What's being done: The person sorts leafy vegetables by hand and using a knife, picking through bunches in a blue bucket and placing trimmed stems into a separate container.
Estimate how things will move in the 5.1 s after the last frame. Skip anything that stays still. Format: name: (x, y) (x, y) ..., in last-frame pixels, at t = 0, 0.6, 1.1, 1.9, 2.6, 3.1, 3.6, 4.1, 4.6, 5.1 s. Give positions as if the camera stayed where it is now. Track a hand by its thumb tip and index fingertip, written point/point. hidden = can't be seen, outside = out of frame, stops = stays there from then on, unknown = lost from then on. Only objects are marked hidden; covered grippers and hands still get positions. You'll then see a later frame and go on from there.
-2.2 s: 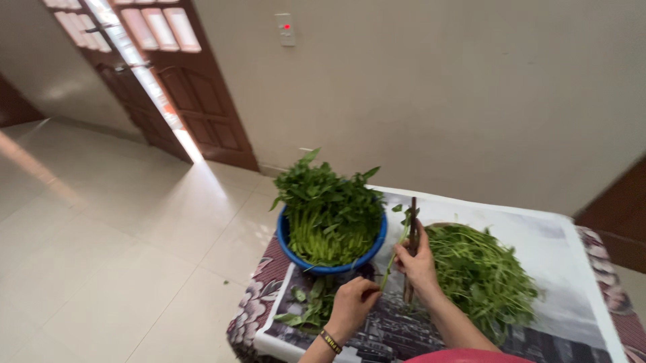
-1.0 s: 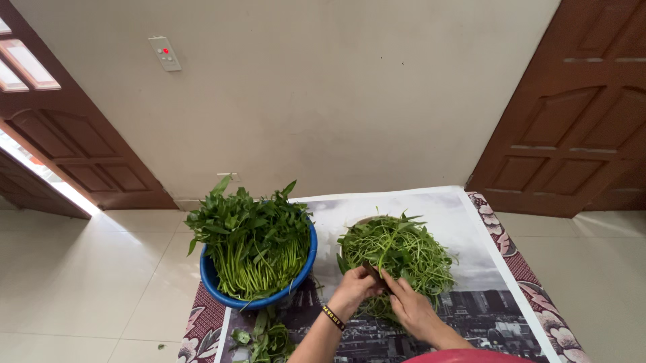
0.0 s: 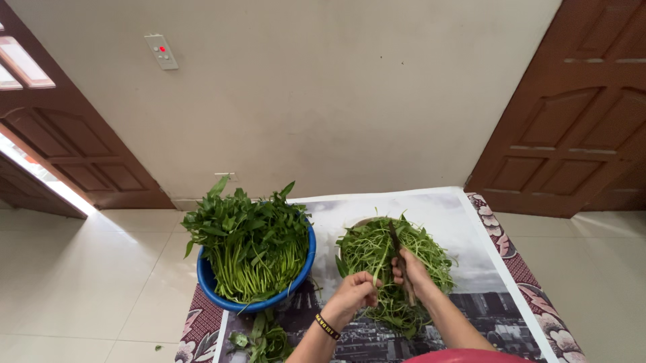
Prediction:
dark-bladed knife: (400, 257) (405, 270) (387, 273) (392, 270) (414, 257) (418, 233) (394, 268) (405, 271) (413, 268) (416, 265)
water spinach stem: (383, 261) (385, 241) (388, 244) (385, 274) (392, 255) (404, 257) (389, 243) (400, 269) (400, 260) hidden
left hand: (375, 289)/(378, 286) (377, 261)/(379, 259) (380, 264)/(382, 262) (385, 267)/(387, 260) (379, 262)/(379, 259) (401, 285)/(405, 286) (389, 256)/(392, 257) (393, 290)/(396, 256) (392, 270)/(396, 271) (373, 259)/(370, 244)
right hand: (403, 253)/(396, 253) (403, 257)/(397, 269) (391, 285)/(388, 259) (395, 281)/(391, 254) (416, 271)/(406, 242) (404, 240)/(404, 226) (403, 282)/(398, 252) (413, 279)/(405, 254) (415, 266)/(407, 253) (416, 261)/(425, 239)

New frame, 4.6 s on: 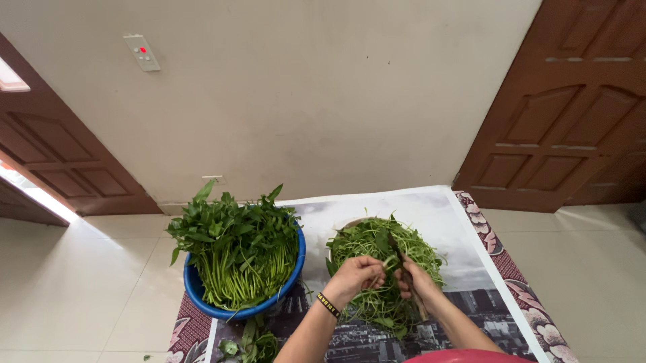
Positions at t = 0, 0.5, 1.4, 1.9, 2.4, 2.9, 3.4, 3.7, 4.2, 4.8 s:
dark-bladed knife: (403, 267) (405, 264) (377, 287) (389, 288) (385, 289) (386, 279) (393, 266) (397, 276) (377, 280) (391, 269)
water spinach stem: hidden hidden (368, 266) (381, 261) (382, 262) (381, 266) (383, 266) (370, 252) (374, 263) (377, 262)
left hand: (382, 270)/(385, 270) (362, 259)/(359, 244) (357, 284)/(351, 281) (373, 264)/(377, 265) (374, 267)/(377, 269) (378, 281)/(381, 271) (375, 289)/(382, 258) (366, 270)/(368, 266) (369, 276)/(372, 273) (368, 275)/(368, 249)
right hand: (404, 265)/(396, 252) (405, 260)/(413, 237) (383, 277)/(364, 272) (399, 306)/(395, 280) (393, 304)/(387, 272) (390, 290)/(383, 261) (396, 266)/(391, 251) (398, 281)/(397, 262) (383, 293)/(376, 266) (395, 265)/(391, 256)

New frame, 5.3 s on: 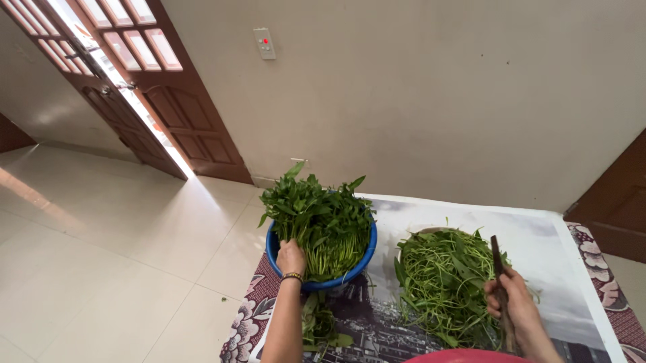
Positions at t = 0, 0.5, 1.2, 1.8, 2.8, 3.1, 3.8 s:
dark-bladed knife: (501, 285) (464, 292) (456, 304) (454, 295) (483, 281) (466, 297) (484, 283)
water spinach stem: (292, 222) (413, 231) (474, 256) (470, 269) (452, 263) (461, 252) (473, 285)
left hand: (298, 246)/(296, 245) (404, 266)/(404, 265) (455, 274)/(458, 278) (449, 295)/(452, 292) (446, 289)/(451, 294) (454, 274)/(459, 273) (467, 302)/(473, 279)
right hand: (504, 276)/(500, 264) (470, 296)/(459, 274) (468, 329)/(466, 291) (464, 315)/(463, 280) (481, 290)/(483, 269) (472, 316)/(470, 283) (485, 289)/(484, 265)

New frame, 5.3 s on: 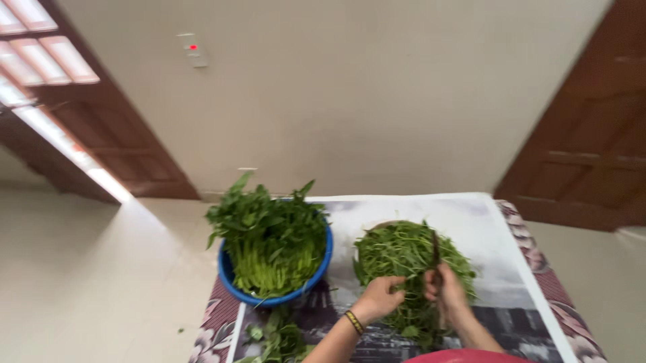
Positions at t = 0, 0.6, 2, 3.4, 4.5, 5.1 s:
dark-bladed knife: (438, 272) (442, 273) (437, 285) (433, 277) (418, 288) (415, 282)
water spinach stem: hidden (239, 243) (424, 252) (424, 274) (418, 282) (415, 278)
left hand: (403, 293)/(404, 275) (250, 265)/(245, 266) (418, 277)/(419, 277) (419, 293)/(425, 270) (403, 259)/(404, 263) (409, 274)/(411, 272)
right hand: (442, 265)/(435, 271) (448, 268)/(440, 272) (443, 278)/(434, 298) (433, 283)/(430, 259) (423, 301)/(418, 275) (419, 296)/(416, 268)

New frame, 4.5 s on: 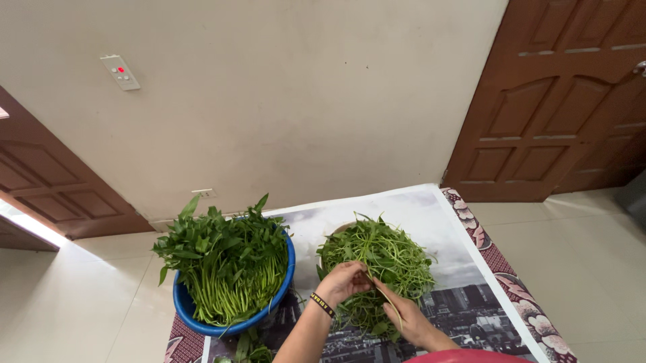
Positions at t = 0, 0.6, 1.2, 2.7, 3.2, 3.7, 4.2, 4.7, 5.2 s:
dark-bladed knife: (380, 292) (376, 287) (386, 266) (392, 268) (392, 262) (392, 261) (386, 257) (261, 334) outside
water spinach stem: (380, 286) (376, 282) (375, 275) (358, 278) hidden hidden hidden hidden hidden
water spinach stem: hidden hidden hidden hidden (189, 270) (204, 264) (285, 276) (253, 362) outside
left hand: (364, 265)/(364, 270) (369, 280)/(371, 277) (369, 295)/(373, 266) (354, 292)/(354, 280) (195, 295)/(191, 292) (202, 288)/(198, 289) (289, 297)/(284, 301) (248, 359)/(250, 359) outside
right hand: (385, 304)/(378, 279) (381, 300)/(375, 273) (385, 267)/(380, 250) (395, 259)/(381, 259) (389, 268)/(389, 251) (394, 269)/(387, 258) (383, 267)/(380, 245) (257, 334)/(243, 322) outside

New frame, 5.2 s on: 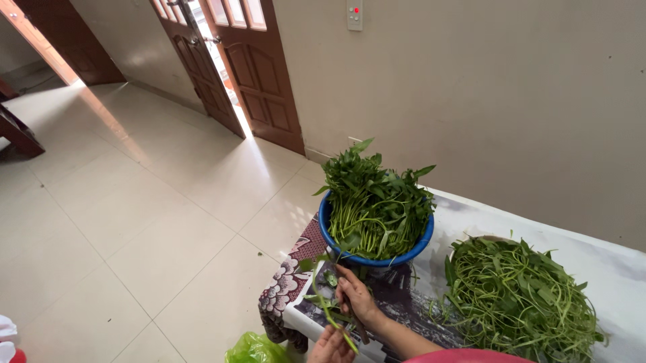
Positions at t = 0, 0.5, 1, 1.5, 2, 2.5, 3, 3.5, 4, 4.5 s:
dark-bladed knife: (348, 300) (409, 306) (499, 319) (533, 322) (547, 315) (550, 298) (542, 315) (553, 311) stops
water spinach stem: (323, 304) (379, 257) (494, 256) (542, 291) (535, 310) (553, 302) (539, 269) (548, 303) (529, 272) (535, 283)
left hand: (338, 327)/(339, 319) (380, 269)/(384, 269) (490, 282)/(494, 286) (525, 322)/(528, 319) (519, 337)/(524, 303) (523, 336)/(542, 305) (528, 295)/(531, 293) (535, 323)/(540, 298) (526, 295)/(527, 292) (525, 303)/(532, 296)
right hand: (342, 280)/(335, 266) (417, 309)/(402, 291) (502, 340)/(507, 306) (538, 344)/(543, 311) (544, 319)/(548, 294) (551, 306)/(547, 292) (542, 333)/(550, 301) (554, 319)/(557, 295) (552, 315)/(551, 294) (554, 319)/(563, 295)

